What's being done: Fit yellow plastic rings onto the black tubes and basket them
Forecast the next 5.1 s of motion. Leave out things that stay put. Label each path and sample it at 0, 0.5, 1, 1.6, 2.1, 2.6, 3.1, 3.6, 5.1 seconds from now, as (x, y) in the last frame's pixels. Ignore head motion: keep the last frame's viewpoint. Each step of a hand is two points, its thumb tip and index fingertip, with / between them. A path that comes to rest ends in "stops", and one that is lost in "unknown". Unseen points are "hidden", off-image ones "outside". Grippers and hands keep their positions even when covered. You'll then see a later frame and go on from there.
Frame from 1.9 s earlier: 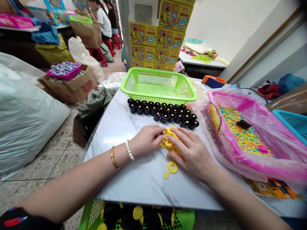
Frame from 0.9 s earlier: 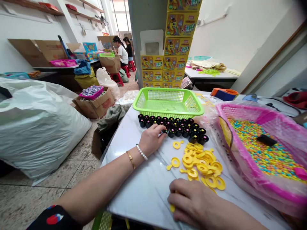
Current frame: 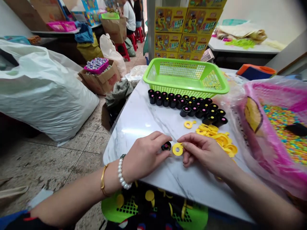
black tube with pink dot: (166, 146) (168, 157) (164, 161) (170, 159) (172, 158) (168, 161) (167, 161) (174, 165) hidden
yellow plastic ring with tab: (177, 149) (181, 151) (172, 158) (172, 157) (173, 157) (171, 156) (171, 157) (179, 163) hidden
yellow plastic ring with tab: (185, 141) (185, 141) (185, 141) (185, 141) (185, 141) (185, 141) (185, 141) (185, 141) (179, 147)
left hand: (171, 154)/(172, 142) (173, 167)/(175, 153) (175, 168)/(176, 158) (173, 153)/(182, 157) (174, 152)/(181, 151) (174, 160)/(176, 149) (179, 167)/(179, 146) (187, 177)/(182, 151) unknown
right hand: (181, 143)/(179, 144) (183, 150)/(182, 147) (174, 156)/(173, 155) (173, 151)/(173, 154) (171, 152)/(176, 153) (184, 153)/(179, 153) (184, 168)/(180, 162) (191, 164)/(187, 160) (184, 150)/(176, 143)

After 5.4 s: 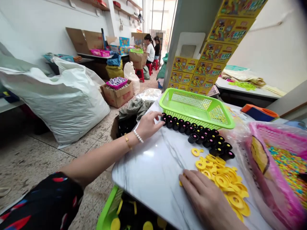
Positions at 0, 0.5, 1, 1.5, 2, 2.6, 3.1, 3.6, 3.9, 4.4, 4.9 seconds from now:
black tube with pink dot: (163, 120) (163, 123) (176, 185) (176, 188) (176, 188) (182, 191) (182, 191) (184, 195) (186, 193) (177, 188) (180, 190)
yellow plastic ring with tab: (181, 182) (179, 185) (173, 211) (183, 190) (183, 190) (185, 190) (183, 187) (188, 194) (188, 187) (182, 187) (185, 189)
left hand: (163, 124)/(163, 119) (165, 126)/(163, 121) (176, 193)/(179, 179) (184, 203)/(181, 186) (184, 199)/(181, 186) (190, 186)/(190, 200) (186, 179)/(186, 200) (188, 207)/(188, 188) (192, 207)/(192, 191) (181, 195)/(185, 184) (187, 194)/(185, 189)
right hand: (192, 186)/(181, 177) (182, 215)/(176, 200) (183, 216)/(178, 217) (182, 186)/(188, 190) (182, 185)/(188, 191) (184, 184)/(189, 183) (185, 184)/(188, 185) (200, 191)/(195, 185) (195, 193)/(194, 198) (190, 204)/(187, 193) (179, 182)/(182, 179)

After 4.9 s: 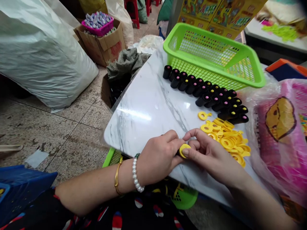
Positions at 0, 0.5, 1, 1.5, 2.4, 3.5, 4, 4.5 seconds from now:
black tube with pink dot: (180, 152) (164, 183) hidden hidden hidden hidden hidden hidden
yellow plastic ring with tab: (185, 151) (173, 179) hidden hidden hidden hidden hidden hidden
black tube with pink dot: (167, 72) (167, 72) (167, 72) (167, 72) (172, 143) (176, 148) stops
yellow plastic ring with tab: (203, 116) (203, 116) (202, 114) (179, 132) (180, 142) (179, 145) (185, 145) (184, 148)
left hand: (188, 156)/(185, 151) (175, 192)/(180, 170) (154, 159)/(156, 142) (163, 74)/(163, 65) (176, 149)/(179, 139) (181, 143)/(186, 153) (178, 154)/(186, 147) (179, 154)/(185, 149)
right hand: (181, 146)/(183, 142) (196, 143)/(186, 134) (198, 127)/(202, 116) (185, 140)/(177, 134) (183, 147)/(180, 136) (180, 151)/(177, 138) (184, 150)/(185, 142) (182, 152)/(184, 145)

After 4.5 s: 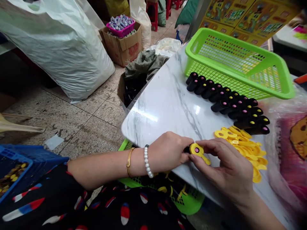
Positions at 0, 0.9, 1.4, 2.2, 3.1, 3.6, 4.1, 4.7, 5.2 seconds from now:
black tube with pink dot: (188, 149) (195, 153) (191, 152) (194, 152) (190, 152) (180, 171) hidden hidden hidden
yellow plastic ring with tab: (197, 150) (204, 152) (200, 151) (201, 151) (202, 153) (192, 173) hidden hidden hidden
black tube with pink dot: (219, 107) (219, 107) (219, 107) (219, 107) (219, 107) (219, 107) (219, 107) (217, 104) (191, 125)
yellow plastic ring with tab: hidden hidden hidden hidden hidden (231, 135) (217, 134) (204, 140) (200, 142)
left hand: (191, 156)/(197, 151) (203, 146)/(201, 159) (205, 157)/(206, 153) (203, 161)/(202, 160) (199, 163)/(209, 143) (184, 173)/(190, 167) (212, 124)/(208, 111) (222, 109)/(214, 101) (190, 131)/(190, 124)
right hand: (195, 154)/(198, 147) (194, 154)/(196, 150) (203, 149)/(197, 147) (215, 163)/(203, 146) (207, 150)/(200, 142) (197, 158)/(195, 143) (222, 138)/(219, 131) (204, 144)/(202, 130) (200, 150)/(194, 135)

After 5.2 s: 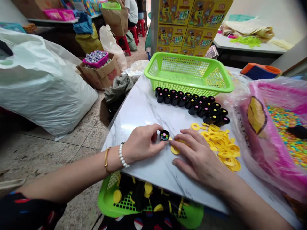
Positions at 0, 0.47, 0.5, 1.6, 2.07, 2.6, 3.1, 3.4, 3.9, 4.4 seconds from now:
black tube with pink dot: (165, 135) (163, 143) (163, 144) (160, 139) (159, 140) (159, 143) (158, 145) (161, 144) (158, 145) (160, 150)
yellow plastic ring with tab: (175, 149) (177, 143) (177, 142) (169, 146) (170, 139) (162, 142) (162, 142) (164, 142) (163, 144) (164, 148)
left hand: (164, 142)/(164, 134) (168, 152)/(165, 139) (168, 152)/(166, 139) (166, 146)/(164, 137) (164, 150)/(164, 137) (166, 151)/(166, 142) (166, 140)/(167, 150) (166, 139)/(167, 151) (166, 153)/(166, 151) (168, 157)/(165, 154)
right hand: (179, 157)/(170, 143) (183, 152)/(174, 140) (185, 150)/(176, 138) (174, 145)/(166, 138) (172, 143)/(168, 136) (167, 146)/(161, 137) (166, 147)/(161, 139) (167, 147)/(162, 138) (177, 146)/(172, 147) (161, 148)/(161, 143)

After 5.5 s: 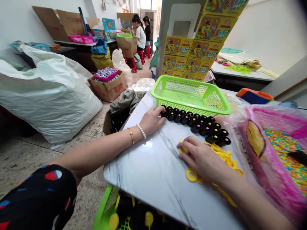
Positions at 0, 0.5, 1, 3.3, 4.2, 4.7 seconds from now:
black tube with pink dot: (164, 114) (165, 135) (167, 154) (171, 164) (168, 164) (168, 159)
left hand: (165, 119)/(165, 113) (166, 140)/(167, 128) (167, 161)/(171, 150) (171, 171)/(175, 162) (170, 170)/(174, 161) (168, 166)/(170, 155)
right hand: (183, 153)/(178, 150) (182, 158)/(175, 151) (189, 154)/(176, 150) unknown

